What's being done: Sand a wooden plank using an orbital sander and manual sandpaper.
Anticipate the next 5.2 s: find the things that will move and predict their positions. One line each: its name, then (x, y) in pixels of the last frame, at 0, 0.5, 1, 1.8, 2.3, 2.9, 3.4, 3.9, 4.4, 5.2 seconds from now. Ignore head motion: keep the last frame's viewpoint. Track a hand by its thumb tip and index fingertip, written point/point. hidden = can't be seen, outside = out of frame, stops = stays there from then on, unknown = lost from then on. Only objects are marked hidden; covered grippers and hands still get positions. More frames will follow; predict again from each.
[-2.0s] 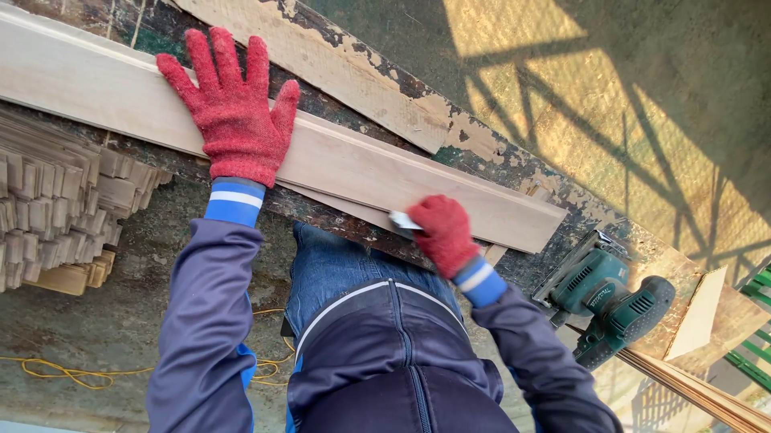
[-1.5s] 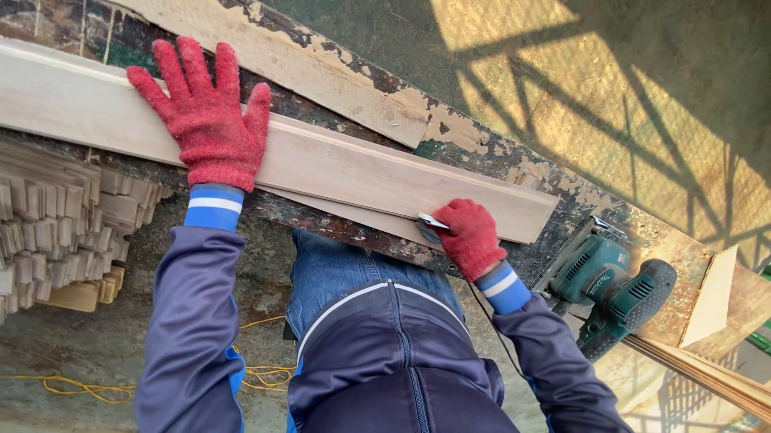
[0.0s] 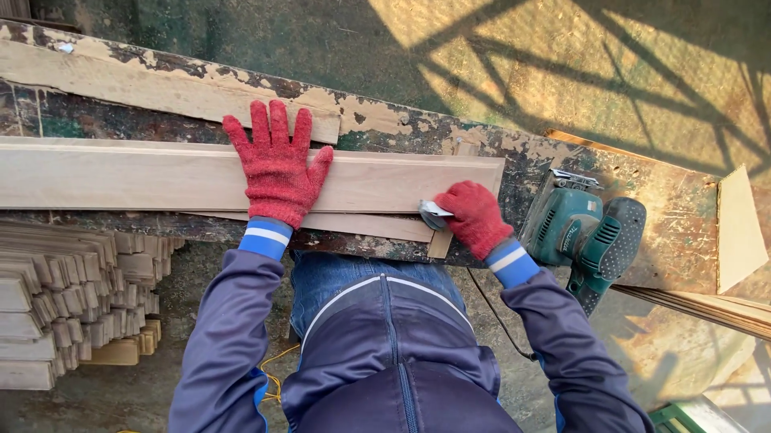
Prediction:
long pale wooden plank: (187, 177) (189, 178) (206, 183) (174, 193) (101, 201) (73, 198) (117, 191) (126, 194) (125, 190) (115, 189)
folded pale blue sandpaper: (434, 213) (432, 216) (438, 216) (473, 217) (439, 212) (373, 210) (475, 195) (439, 193) (411, 192) (472, 200)
left hand: (333, 148)/(305, 109) (334, 147)/(306, 110) (336, 150)/(308, 112) (308, 183)/(292, 138) (244, 174)/(221, 130) (216, 175)/(198, 136) (219, 173)/(201, 135) (221, 176)/(200, 145) (222, 175)/(200, 143) (220, 165)/(202, 126)
right hand: (432, 205)/(441, 204) (443, 211)/(447, 211) (457, 209)/(454, 211) (472, 214)/(482, 224) (445, 216)/(491, 212) (367, 231)/(373, 209) (440, 193)/(456, 186) (421, 196)/(429, 194) (400, 197)/(414, 193) (445, 203)/(459, 194)

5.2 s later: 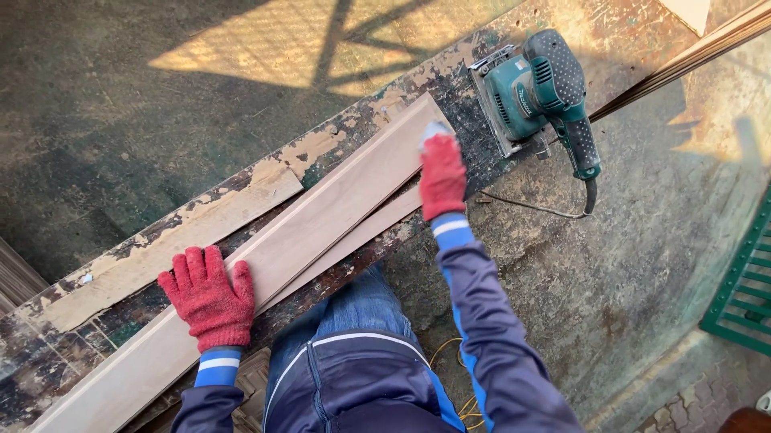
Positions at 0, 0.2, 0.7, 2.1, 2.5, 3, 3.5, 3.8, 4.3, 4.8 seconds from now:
long pale wooden plank: (190, 327) (191, 323) (187, 333) hidden outside outside outside outside outside outside
folded pale blue sandpaper: (437, 137) (398, 159) (416, 137) (249, 271) outside outside outside outside outside outside
left hand: (242, 258)/(211, 242) (243, 261)/(211, 245) (218, 280)/(171, 272) unknown
right hand: (420, 157)/(424, 142) (390, 175)/(395, 155) (405, 156)/(405, 148) (233, 289)/(239, 273) outside outside outside outside outside outside

